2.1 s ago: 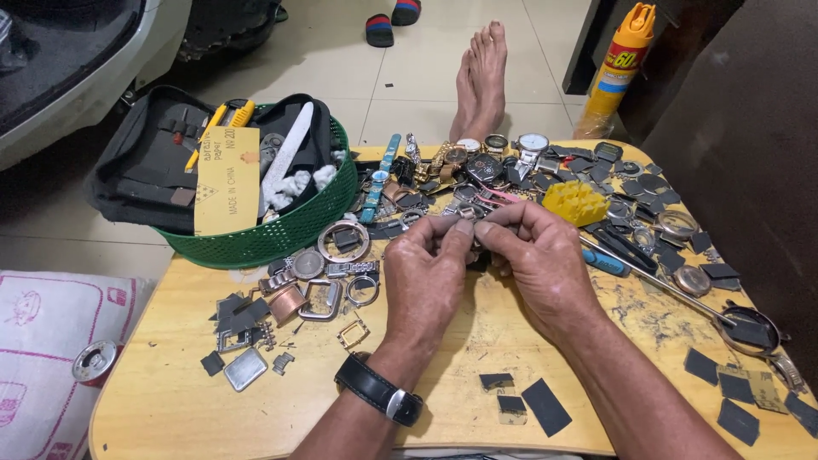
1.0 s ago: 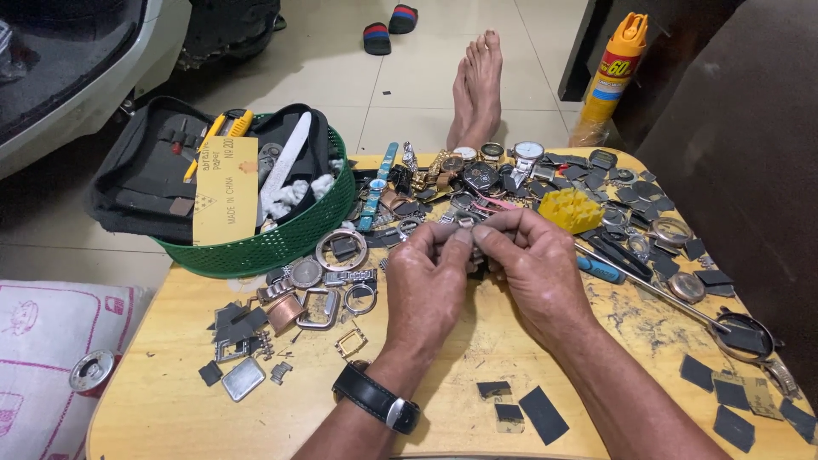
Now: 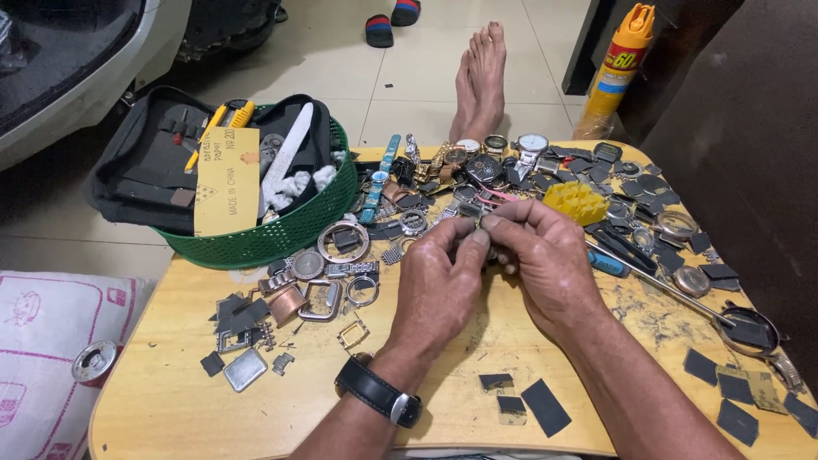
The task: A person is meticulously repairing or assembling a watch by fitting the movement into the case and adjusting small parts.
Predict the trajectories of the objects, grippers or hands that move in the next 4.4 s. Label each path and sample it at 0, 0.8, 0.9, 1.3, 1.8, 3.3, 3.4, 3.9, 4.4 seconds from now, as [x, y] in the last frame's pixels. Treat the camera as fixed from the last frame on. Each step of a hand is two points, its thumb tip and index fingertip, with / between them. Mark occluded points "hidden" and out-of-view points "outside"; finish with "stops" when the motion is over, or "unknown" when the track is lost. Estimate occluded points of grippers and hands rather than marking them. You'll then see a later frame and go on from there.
metal link-band wristwatch: [487, 243] [477, 235] [474, 220] [478, 239] [475, 232] [478, 240] [470, 232] [473, 237] [465, 240]
left hand: [478, 237]/[491, 234] [466, 241]/[469, 216] [464, 241]/[465, 214] [470, 249]/[475, 218] [468, 251]/[471, 221] [463, 243]/[471, 220] [455, 238]/[458, 215] [464, 240]/[460, 210] [454, 245]/[447, 204]
right hand: [487, 219]/[491, 217] [476, 220]/[486, 212] [472, 227]/[481, 218] [476, 223]/[485, 216] [475, 235]/[484, 223] [491, 219]/[497, 215] [479, 229]/[485, 224] [479, 227]/[483, 222] [471, 238]/[475, 230]

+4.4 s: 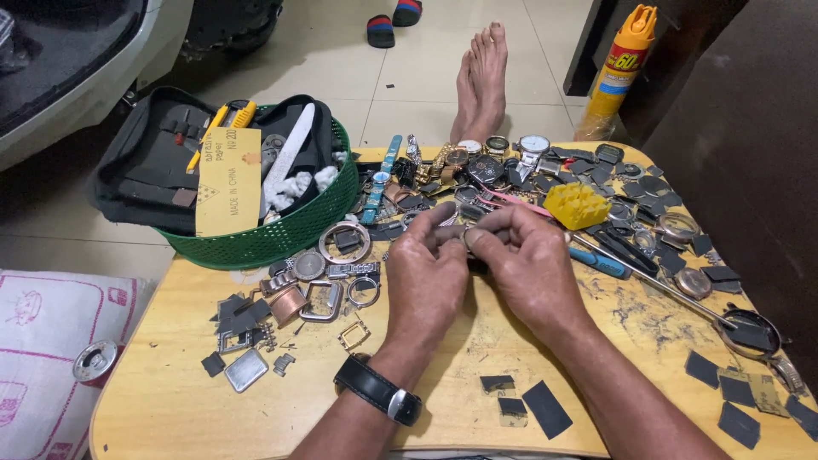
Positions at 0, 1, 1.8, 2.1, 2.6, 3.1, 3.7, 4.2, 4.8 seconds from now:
metal link-band wristwatch: [465, 241] [482, 222] [489, 247] [493, 247] [491, 240] stops
left hand: [454, 246]/[447, 205] [467, 249]/[451, 200] [474, 267]/[456, 197] [477, 272]/[460, 199] [483, 256]/[483, 224] [483, 248]/[482, 224] [487, 249]/[491, 236] [485, 252]/[490, 240] [471, 235]/[454, 217]
right hand: [471, 239]/[475, 231] [472, 238]/[487, 206] [494, 224]/[506, 202] [508, 220]/[517, 202] [497, 218]/[513, 199] [488, 222]/[500, 198] [487, 221]/[497, 206] [485, 218]/[489, 202] [498, 221]/[504, 214]

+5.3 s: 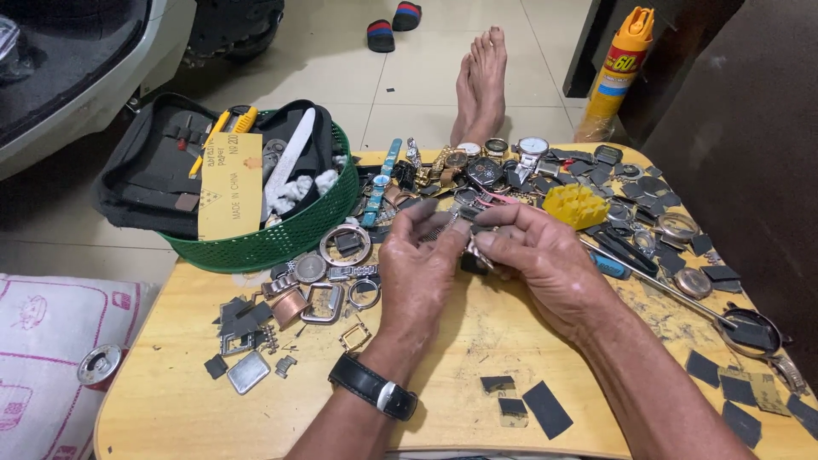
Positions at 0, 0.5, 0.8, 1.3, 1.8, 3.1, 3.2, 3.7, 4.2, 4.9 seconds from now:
metal link-band wristwatch: [476, 252] [482, 249] [477, 234] [488, 253] [486, 253] [482, 253] [483, 252] [475, 253] [477, 254] [482, 253]
left hand: [463, 224]/[432, 204] [470, 220]/[472, 236] [467, 225]/[478, 231] [470, 244]/[479, 249] [468, 247]/[479, 251] [460, 238]/[476, 242] [465, 247]/[477, 249] [454, 242]/[468, 245] [459, 241]/[471, 246] [469, 242]/[480, 247]
right hand: [472, 239]/[478, 217] [493, 224]/[498, 217] [485, 231]/[491, 225] [499, 220]/[501, 208] [492, 224]/[491, 216] [478, 232]/[483, 226] [490, 226]/[493, 220] [479, 237]/[482, 230] stops

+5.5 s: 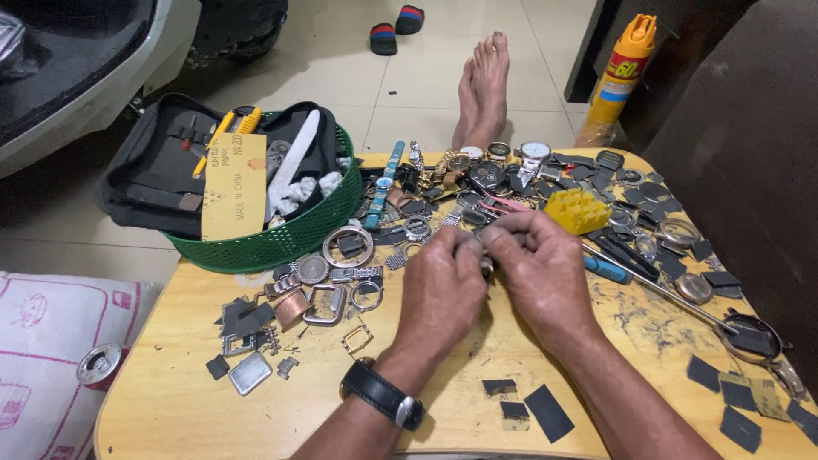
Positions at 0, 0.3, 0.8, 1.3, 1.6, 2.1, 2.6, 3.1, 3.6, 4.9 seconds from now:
metal link-band wristwatch: [486, 259] [480, 256] [485, 255] [482, 257] [480, 252] [485, 259] [484, 257] [480, 256] [487, 258] [475, 247]
left hand: [468, 250]/[480, 253] [463, 243]/[474, 249] [464, 246]/[477, 255] [462, 247]/[474, 251] [463, 243]/[477, 247] [467, 249]/[481, 250] [468, 248]/[481, 252] [462, 246]/[473, 246] [466, 253]/[482, 252] [460, 242]/[469, 238]
right hand: [484, 234]/[490, 228] [480, 242]/[484, 231] [489, 230]/[502, 217] [486, 236]/[496, 219] [487, 238]/[499, 223] [493, 236]/[500, 219] [494, 233]/[503, 217] [487, 236]/[494, 223] [494, 230]/[501, 216] [483, 239]/[488, 226]

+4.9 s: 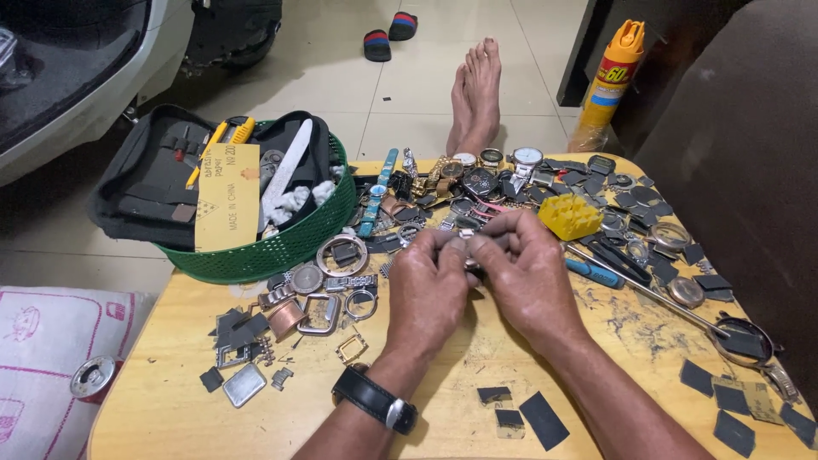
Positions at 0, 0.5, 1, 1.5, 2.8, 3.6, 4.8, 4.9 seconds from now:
right hand: [477, 244]/[482, 231] [484, 233]/[491, 224] [485, 234]/[490, 222] [477, 242]/[484, 231] [484, 228]/[487, 216] [484, 233]/[487, 219] stops

